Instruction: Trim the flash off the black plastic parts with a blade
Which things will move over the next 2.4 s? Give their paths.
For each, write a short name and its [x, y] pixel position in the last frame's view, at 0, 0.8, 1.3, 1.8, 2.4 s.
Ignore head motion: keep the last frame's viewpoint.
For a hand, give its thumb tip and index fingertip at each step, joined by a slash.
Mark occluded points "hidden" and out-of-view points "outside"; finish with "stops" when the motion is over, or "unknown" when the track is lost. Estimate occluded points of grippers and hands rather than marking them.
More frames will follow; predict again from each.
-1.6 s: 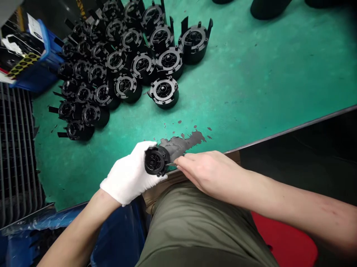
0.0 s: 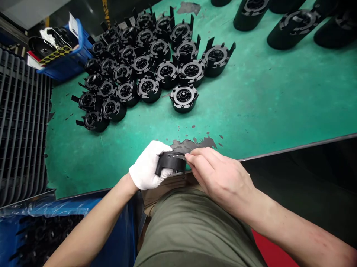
thin metal trimming blade: [182, 157] [181, 173] [181, 160] stops
right hand: [193, 162]/[189, 163] [193, 174]/[190, 174] [194, 166]/[190, 165] [192, 164]/[190, 165] [195, 166]/[190, 163]

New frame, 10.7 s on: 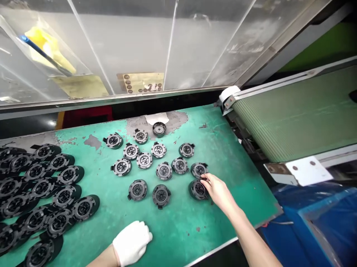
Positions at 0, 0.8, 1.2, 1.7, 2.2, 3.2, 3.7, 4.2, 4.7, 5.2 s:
round black plastic part with tabs: [198, 190] outside outside outside outside [144, 206] [143, 206] [120, 250] outside outside
round black plastic part with tabs: [199, 170] [199, 170] [199, 170] [199, 170] [199, 170] [201, 163] [207, 175] [140, 231] outside outside
left hand: [146, 242]/[147, 241] outside outside outside outside [135, 212]/[137, 194] [135, 208]/[136, 192] [84, 259]/[96, 221] outside outside
right hand: [205, 177]/[205, 178] outside outside outside outside [197, 155]/[201, 149] [201, 167]/[207, 161] unknown

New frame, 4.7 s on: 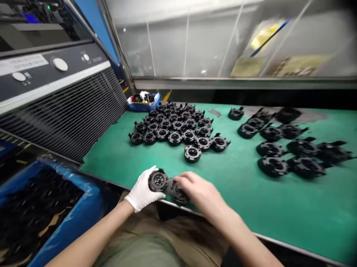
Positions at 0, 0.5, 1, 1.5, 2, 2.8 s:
round black plastic part with tabs: [158, 181] [160, 183] [161, 182] [162, 183] [166, 186] [167, 185]
round black plastic part with tabs: [180, 192] [173, 174] [172, 175] [172, 182] [172, 182] [179, 182]
thin metal trimming blade: hidden [194, 200] [195, 200] [195, 202] [197, 202] [206, 195]
left hand: [163, 193]/[155, 166] [169, 197]/[164, 177] [168, 195]/[163, 173] [170, 195]/[164, 176] [170, 197]/[166, 176] [172, 197]/[164, 170]
right hand: [184, 186]/[176, 181] [190, 202]/[190, 183] [191, 202]/[190, 183] [193, 202]/[192, 184] [195, 203]/[192, 185] [200, 196]/[200, 194]

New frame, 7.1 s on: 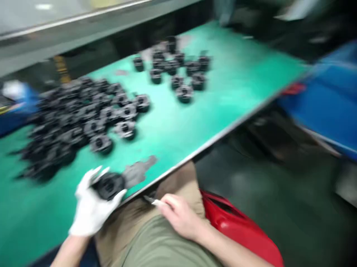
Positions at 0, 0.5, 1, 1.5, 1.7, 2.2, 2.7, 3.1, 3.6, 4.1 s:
round black plastic part with tabs: hidden [107, 183] [108, 183] [104, 183] [97, 187] [104, 185] stops
thin metal trimming blade: [152, 200] [129, 171] [123, 173] [125, 166] [118, 167] [106, 175] [104, 180] [104, 180] [103, 181] [106, 186]
right hand: [160, 204]/[163, 213] [134, 175]/[128, 173] [130, 175]/[127, 169] [129, 168]/[122, 165] [127, 168]/[121, 165] [111, 173]/[111, 170] [108, 178]/[113, 175] [108, 178]/[113, 176] [108, 179]/[114, 177] [113, 180]/[113, 180]

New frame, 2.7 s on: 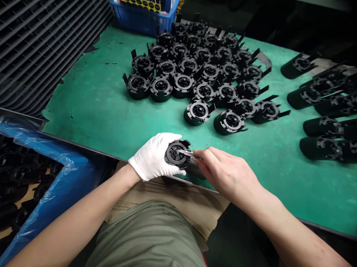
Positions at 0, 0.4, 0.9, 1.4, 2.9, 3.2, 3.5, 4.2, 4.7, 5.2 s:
left hand: [187, 175]/[183, 139] [189, 176]/[185, 147] [189, 176]/[186, 146] [187, 175]/[184, 141] [184, 176]/[181, 139] [185, 176]/[182, 139] [185, 175]/[181, 139] [185, 175]/[182, 139] [187, 175]/[184, 143] [186, 176]/[183, 140]
right hand: [198, 159]/[198, 158] [198, 160]/[198, 159] [197, 160]/[198, 161] [198, 164]/[196, 163] [200, 151]/[194, 149] [201, 155]/[198, 151] [200, 159]/[197, 156] [201, 159]/[199, 156] [201, 162]/[197, 159] [204, 156]/[199, 158]

